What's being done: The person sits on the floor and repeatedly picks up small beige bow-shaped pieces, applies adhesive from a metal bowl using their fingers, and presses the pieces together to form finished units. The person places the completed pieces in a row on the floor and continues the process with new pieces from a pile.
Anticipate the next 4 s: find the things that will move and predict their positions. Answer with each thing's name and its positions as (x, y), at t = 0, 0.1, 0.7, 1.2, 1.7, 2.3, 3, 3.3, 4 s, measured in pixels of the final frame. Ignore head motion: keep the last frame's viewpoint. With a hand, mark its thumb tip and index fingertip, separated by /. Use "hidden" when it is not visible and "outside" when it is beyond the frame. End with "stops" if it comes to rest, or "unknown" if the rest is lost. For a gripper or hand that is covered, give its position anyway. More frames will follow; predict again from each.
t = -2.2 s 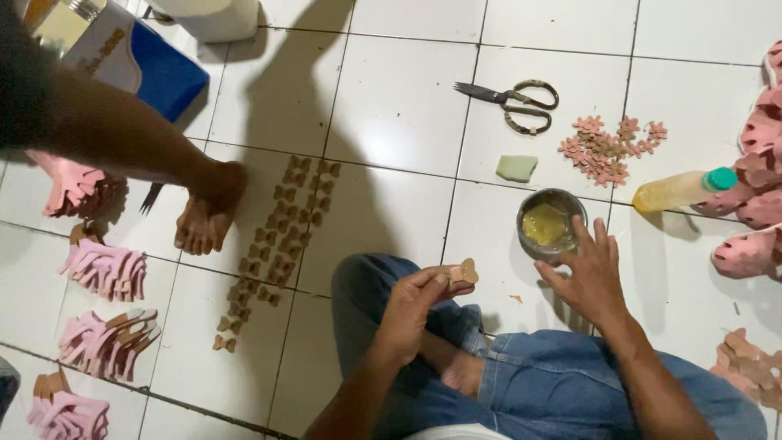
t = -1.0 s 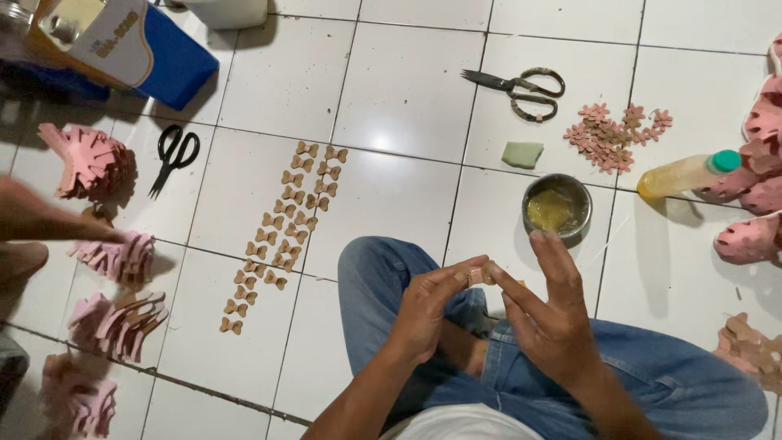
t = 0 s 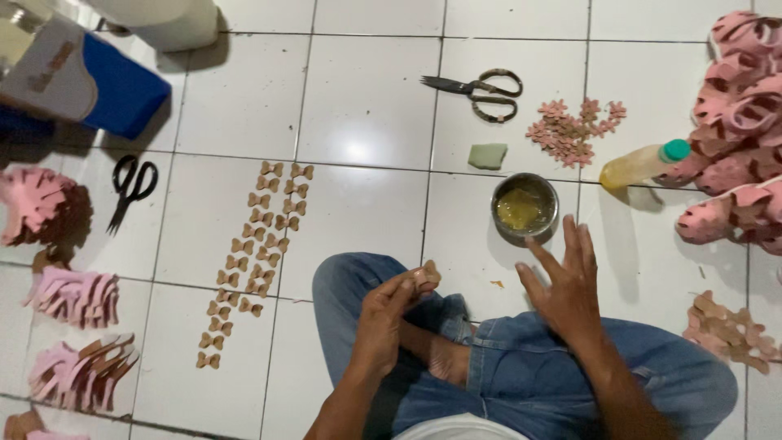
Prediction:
small beige bow piece: (426, 276) (422, 273) (423, 257) (440, 277) (441, 283) (432, 279) (428, 286) (423, 285) hidden
left hand: (411, 279)/(427, 271) (406, 279)/(416, 265) (412, 265)/(420, 264) (429, 285)/(437, 275) (430, 289)/(441, 281) (417, 280)/(432, 280) (412, 288)/(428, 288) (407, 289)/(421, 287) (258, 332)/(267, 335)
right hand: (516, 266)/(525, 236) (508, 243)/(525, 210) (507, 245)/(514, 239) (465, 304)/(446, 283) (463, 315)/(441, 289) (509, 239)/(517, 222) (456, 327)/(432, 302) (449, 328)/(428, 303) (473, 269)/(483, 220)

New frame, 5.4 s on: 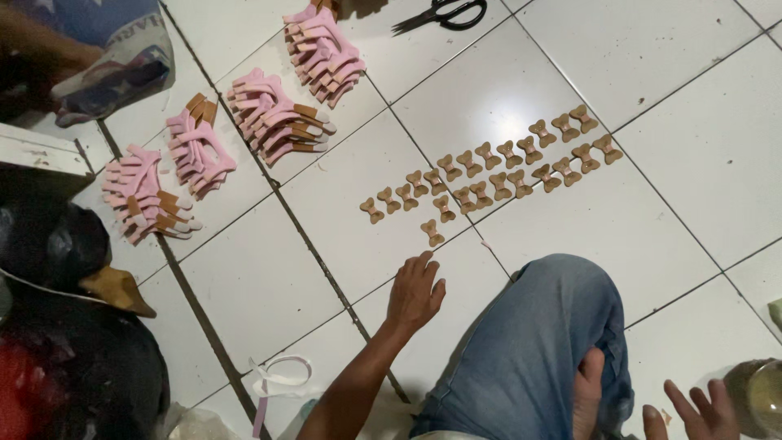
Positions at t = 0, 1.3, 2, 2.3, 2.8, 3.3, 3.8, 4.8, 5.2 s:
small beige bow piece: hidden hidden hidden hidden outside outside outside (729, 427) outside
left hand: (441, 283)/(436, 267) (591, 340)/(599, 330) outside outside outside outside outside (730, 414)/(727, 418) outside
right hand: (583, 346)/(565, 328) outside outside outside outside outside outside outside outside

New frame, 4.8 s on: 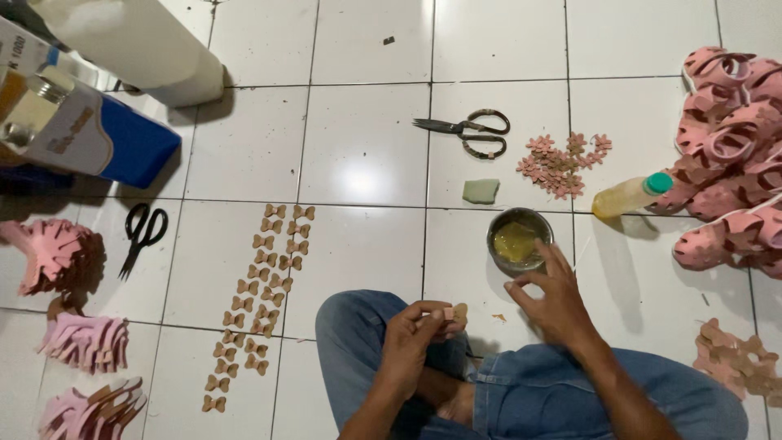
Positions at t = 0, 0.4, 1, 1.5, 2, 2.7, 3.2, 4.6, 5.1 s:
small beige bow piece: (453, 315) (485, 340) (490, 354) (485, 355) (480, 358) (461, 354) (434, 335) (443, 351) (421, 321)
left hand: (440, 310)/(452, 309) (464, 338)/(479, 335) (473, 357)/(487, 343) (465, 356)/(480, 353) (459, 361)/(478, 355) (439, 355)/(465, 356) (414, 335)/(437, 328) (421, 354)/(443, 348) (407, 328)/(415, 324)
right hand: (508, 289)/(515, 284) (501, 342)/(514, 300) (503, 376)/(485, 359) (500, 371)/(520, 327) (505, 388)/(493, 365) (501, 395)/(484, 370) (489, 264)/(507, 235) (475, 393)/(460, 368) (499, 270)/(518, 235)

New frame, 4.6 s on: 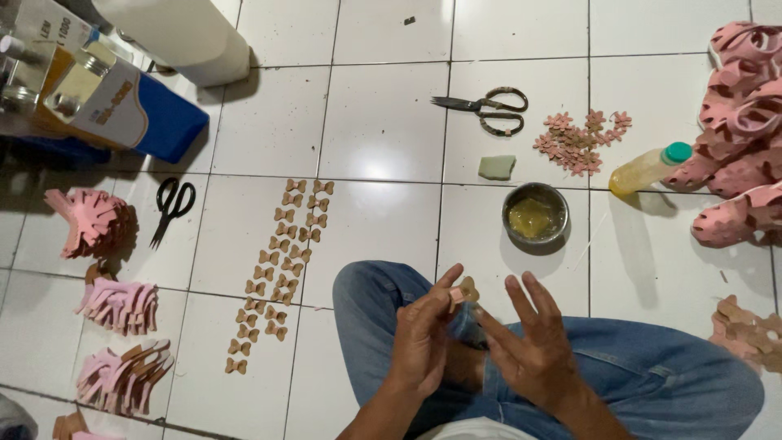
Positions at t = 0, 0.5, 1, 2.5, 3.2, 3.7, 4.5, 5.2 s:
small beige bow piece: (462, 293) (440, 275) (445, 261) (467, 290) (413, 278) (288, 353) (268, 346) (268, 346)
left hand: (441, 295)/(462, 292) (427, 279)/(435, 277) (430, 266)/(436, 266) (450, 292)/(465, 296) (389, 292)/(397, 284) (273, 355)/(282, 350) (266, 355)/(248, 356) (267, 347)/(282, 357)
right hand: (491, 336)/(478, 311) (517, 232)/(537, 200) (525, 239)/(534, 226) (495, 331)/(472, 307) (548, 294)/(550, 268) (398, 300)/(387, 307) (403, 314)/(398, 295) (511, 290)/(516, 263)

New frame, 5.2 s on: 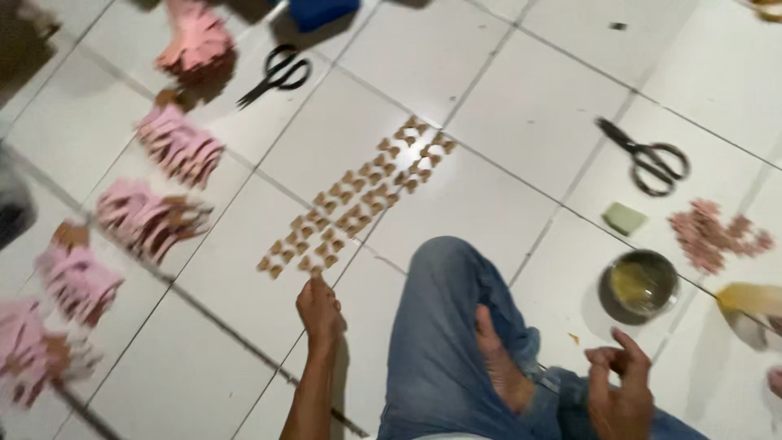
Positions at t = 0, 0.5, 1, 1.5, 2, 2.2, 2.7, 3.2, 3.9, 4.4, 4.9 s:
small beige bow piece: hidden hidden hidden hidden outside outside outside (554, 361) (577, 327) (618, 384) (624, 395)
left hand: (315, 275)/(325, 291) (494, 283)/(486, 308) (567, 358)/(557, 359) outside outside outside outside (541, 353)/(546, 357) (566, 318)/(573, 320) (604, 371)/(611, 376) (610, 390)/(624, 387)
right hand: (602, 358)/(624, 337) outside outside outside outside outside outside (630, 324)/(657, 305) (623, 343)/(628, 333) (652, 416)/(686, 394) (623, 438)/(625, 412)

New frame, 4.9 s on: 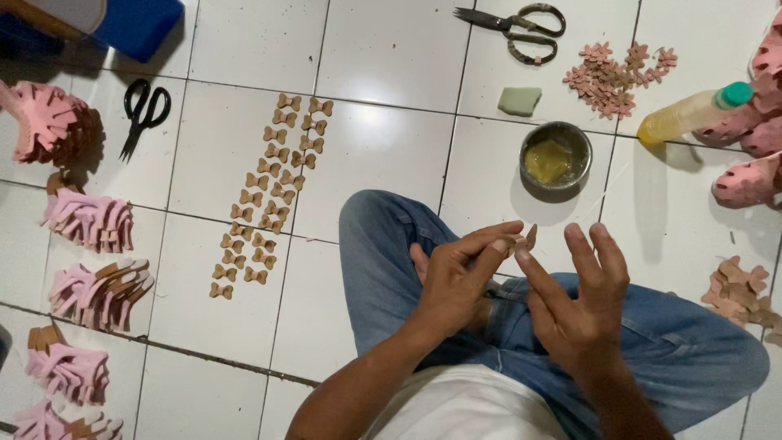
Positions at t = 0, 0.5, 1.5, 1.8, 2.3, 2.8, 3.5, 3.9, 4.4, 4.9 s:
small beige bow piece: (522, 243) (514, 240) (471, 218) (482, 216) (503, 240) (499, 238) (486, 234) (486, 234) (470, 217) (455, 209)
left hand: (501, 244)/(521, 235) (489, 238)/(512, 236) (454, 210)/(474, 209) (464, 210)/(485, 205) (481, 240)/(504, 236) (478, 235)/(504, 239) (467, 228)/(493, 220) (468, 224)/(497, 233) (457, 217)/(476, 216) (439, 208)/(447, 209)
right hand: (540, 282)/(524, 257) (545, 281)/(550, 250) (523, 168)/(540, 153) (541, 195)/(548, 184) (529, 250)/(540, 209) (529, 282)/(512, 257) (518, 269)/(498, 242) (514, 259)/(495, 230) (546, 199)/(560, 167) (534, 158)/(552, 145)

